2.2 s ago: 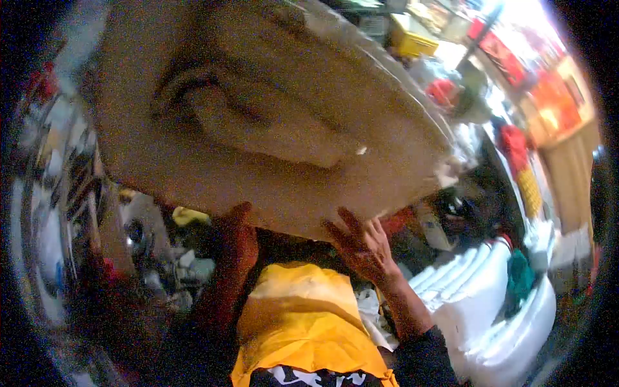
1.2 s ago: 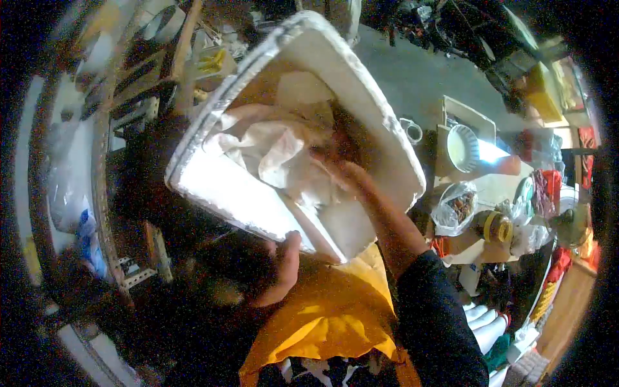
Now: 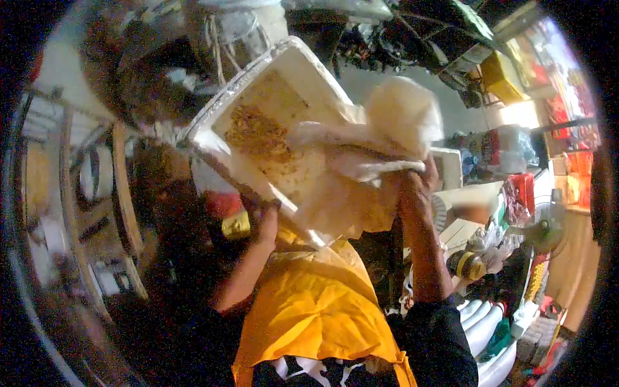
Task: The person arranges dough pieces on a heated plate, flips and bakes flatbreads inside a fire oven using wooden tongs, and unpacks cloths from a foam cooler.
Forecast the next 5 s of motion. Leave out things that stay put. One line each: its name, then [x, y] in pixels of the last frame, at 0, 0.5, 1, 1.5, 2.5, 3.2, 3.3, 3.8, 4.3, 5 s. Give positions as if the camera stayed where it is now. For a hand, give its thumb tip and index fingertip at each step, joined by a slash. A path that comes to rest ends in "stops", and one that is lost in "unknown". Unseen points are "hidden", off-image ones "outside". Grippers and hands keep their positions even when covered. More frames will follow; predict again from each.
white foam cooler box: [276, 140] [341, 80] [406, 29] [484, 39] [494, 58] [515, 87] stops
large white cloth: [363, 174] [423, 140] [452, 130] [496, 92] [450, 73] [423, 25] [414, 19] [414, 26] [357, 24] [419, 37]
small stained white cloth: hidden hidden hidden hidden hidden hidden hidden hidden [365, 62] [351, 53]
left hand: [276, 199]/[264, 186] [314, 99]/[298, 93] [371, 30]/[351, 34] [468, 23]/[458, 22] [478, 31]/[474, 33] [489, 40]/[486, 42] [458, 40]/[452, 46] [432, 35]/[424, 46] [371, 30]/[383, 49] [423, 31]/[428, 39]
right hand: [404, 164]/[410, 142] [454, 141]/[442, 139] [472, 143]/[474, 141] [515, 111]/[513, 114] [472, 91]/[468, 92] [432, 32]/[432, 41] [424, 28]/[425, 37] [401, 18]/[418, 41] [350, 48]/[354, 59] [352, 55]/[359, 61]

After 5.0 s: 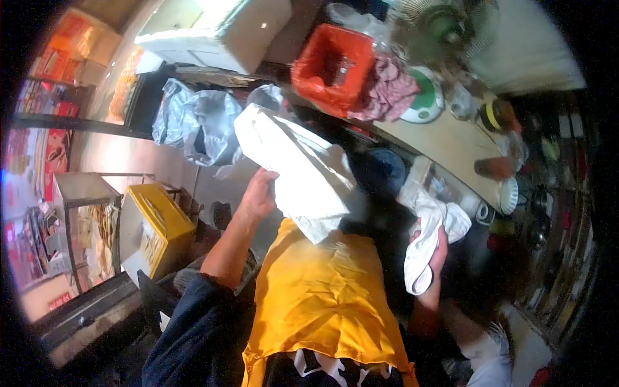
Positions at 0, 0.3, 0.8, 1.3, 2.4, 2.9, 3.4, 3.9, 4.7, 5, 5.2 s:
large white cloth: [298, 172] [239, 148] [227, 104] outside hidden hidden hidden hidden hidden hidden hidden
small stained white cloth: [430, 232] [368, 176] [343, 185] [372, 235] [510, 345] [526, 343] [532, 354] [536, 335] [532, 315] stops
left hand: [279, 173]/[284, 159] [216, 148]/[226, 143] [212, 108]/[223, 90] outside [484, 330]/[484, 318] [518, 339]/[517, 336] [528, 333]/[524, 333] [530, 313]/[527, 312] [533, 300]/[534, 298] [528, 303]/[529, 301] [517, 305]/[519, 304]
right hand: [444, 227]/[430, 217] [403, 211]/[389, 207] [378, 205]/[364, 203] [381, 254]/[372, 247] [485, 329]/[484, 313] [484, 326]/[486, 321] [505, 337]/[507, 334] [496, 345]/[493, 340] [472, 310]/[465, 310] [477, 313]/[469, 311] [495, 332]/[489, 329]

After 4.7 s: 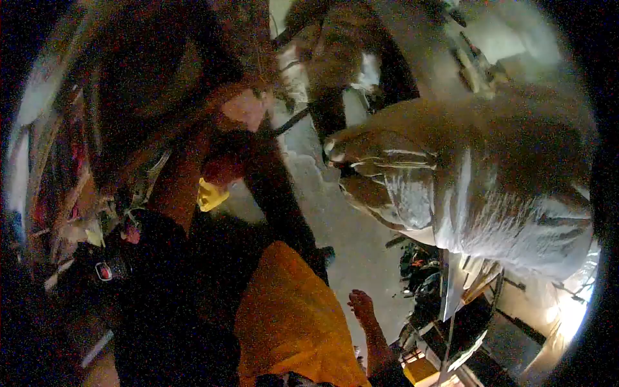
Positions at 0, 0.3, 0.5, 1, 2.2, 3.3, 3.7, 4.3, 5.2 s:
small stained white cloth: [244, 108] [250, 115] [249, 144] [249, 144] hidden hidden hidden hidden hidden
crumpled off-white rag: [497, 279] [497, 279] [497, 279] [497, 279] [486, 277] [484, 310] [457, 359] outside [470, 363]
wooden tongs: [476, 289] [476, 289] [476, 289] [476, 289] [476, 289] [410, 376] [421, 370] outside [417, 376]
left hand: [217, 105]/[211, 99] [235, 122]/[228, 113] [267, 172]/[261, 158] [330, 303]/[333, 290] [481, 284]/[490, 275] [478, 319]/[489, 309] [454, 360]/[462, 354] outside [468, 366]/[473, 361]
right hand: [348, 299]/[351, 291] [348, 296]/[350, 292] [365, 306]/[364, 294] unknown

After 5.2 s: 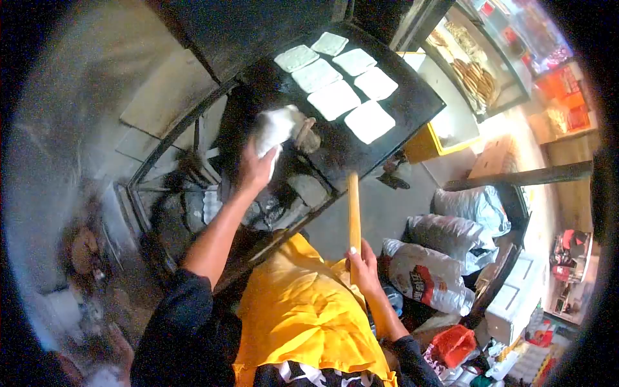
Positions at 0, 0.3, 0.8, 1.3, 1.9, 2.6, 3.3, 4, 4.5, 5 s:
crumpled off-white rag: [275, 131] [313, 131] [303, 138] [232, 193] [203, 277] hidden hidden hidden hidden hidden
wooden tongs: [354, 224] [347, 213] [352, 219] [355, 190] [411, 163] [343, 74] [463, 122] [421, 79] [399, 73] [462, 86]
black sliding griddle plate with dough squares: [339, 97] [339, 99] [334, 102] [275, 145] [229, 171] stops
square baked flatbread: hidden hidden hidden [372, 76] [372, 76] [372, 76] [372, 76] [372, 76] [378, 64] hidden
left hand: [273, 147]/[260, 135] [311, 141]/[317, 128] [306, 149]/[303, 137] [234, 206]/[230, 192] [207, 285]/[194, 274] [319, 299]/[314, 298] [355, 258]/[347, 255] [353, 257]/[346, 263] [353, 248]/[345, 247] [352, 238]/[346, 236]
right hand: [349, 251]/[353, 240] [343, 231]/[353, 226] [340, 233]/[347, 228] [353, 210]/[363, 199] [432, 190]/[438, 173] [345, 63]/[344, 60] [476, 129]/[478, 123] [443, 84]/[443, 77] [416, 79]/[419, 77] [471, 96]/[470, 97]

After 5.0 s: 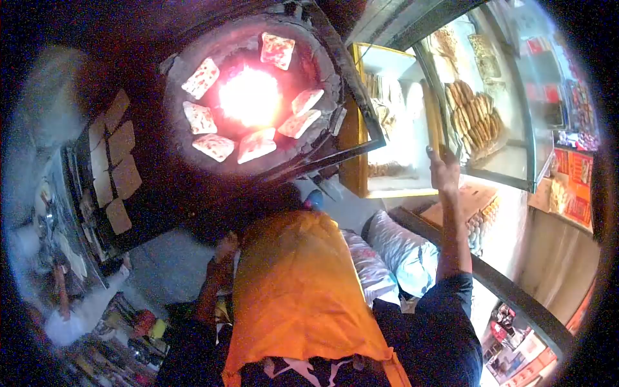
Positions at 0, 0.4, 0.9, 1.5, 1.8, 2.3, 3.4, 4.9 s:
wooden tongs: [435, 124] [327, 74] [282, 65] [409, 140] [328, 105] [364, 119] [282, 164] [231, 153]
square baked flatbread: [277, 50] [277, 50] [261, 46] hidden hidden hidden hidden hidden
square baked flatbread: [307, 101] [307, 101] [307, 101] [307, 101] [305, 100] [334, 80] hidden hidden
left hand: [234, 243]/[231, 239] [230, 244]/[228, 241] [230, 257]/[228, 253] [233, 230]/[229, 224] [236, 250]/[232, 244] [238, 229]/[233, 226] [225, 248]/[221, 240] [228, 248]/[222, 240]
right hand: [432, 149]/[433, 147] [344, 96]/[350, 87] [299, 80]/[299, 77] [415, 154]/[428, 130] [364, 116]/[354, 94] [375, 155]/[379, 149] [315, 173]/[306, 151] [253, 166]/[245, 146]

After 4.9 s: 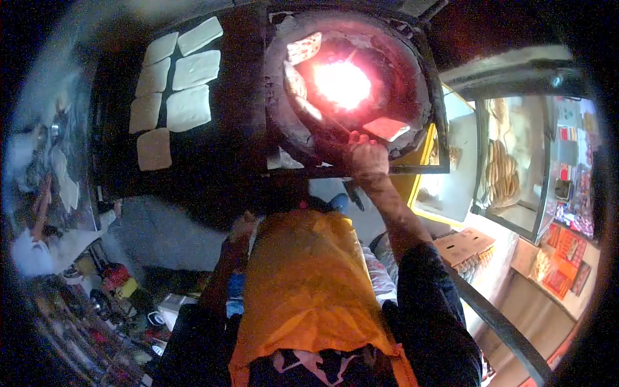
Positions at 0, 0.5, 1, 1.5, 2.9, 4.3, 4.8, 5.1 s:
wooden tongs: [339, 131] [434, 213] [406, 149] [310, 102] [420, 139] [462, 199] [403, 169] [393, 173]
square baked flatbread: [386, 129] [386, 129] [386, 129] [386, 129] [385, 127] [455, 146] [387, 130] [370, 123]
square baked flatbread: [309, 108] [432, 161] hidden hidden hidden hidden hidden hidden
left hand: [256, 226]/[252, 215] [268, 206]/[261, 200] [272, 215]/[266, 208] [230, 228]/[226, 221] [254, 223]/[248, 214] [286, 209]/[283, 202] [267, 229]/[263, 222] [253, 226]/[250, 221]
right hand: [357, 151]/[356, 130] [437, 227]/[426, 228] [414, 176]/[416, 166] [324, 126]/[331, 111] [434, 157]/[435, 138] [460, 232]/[470, 221] [397, 177]/[397, 179] [403, 181]/[403, 193]

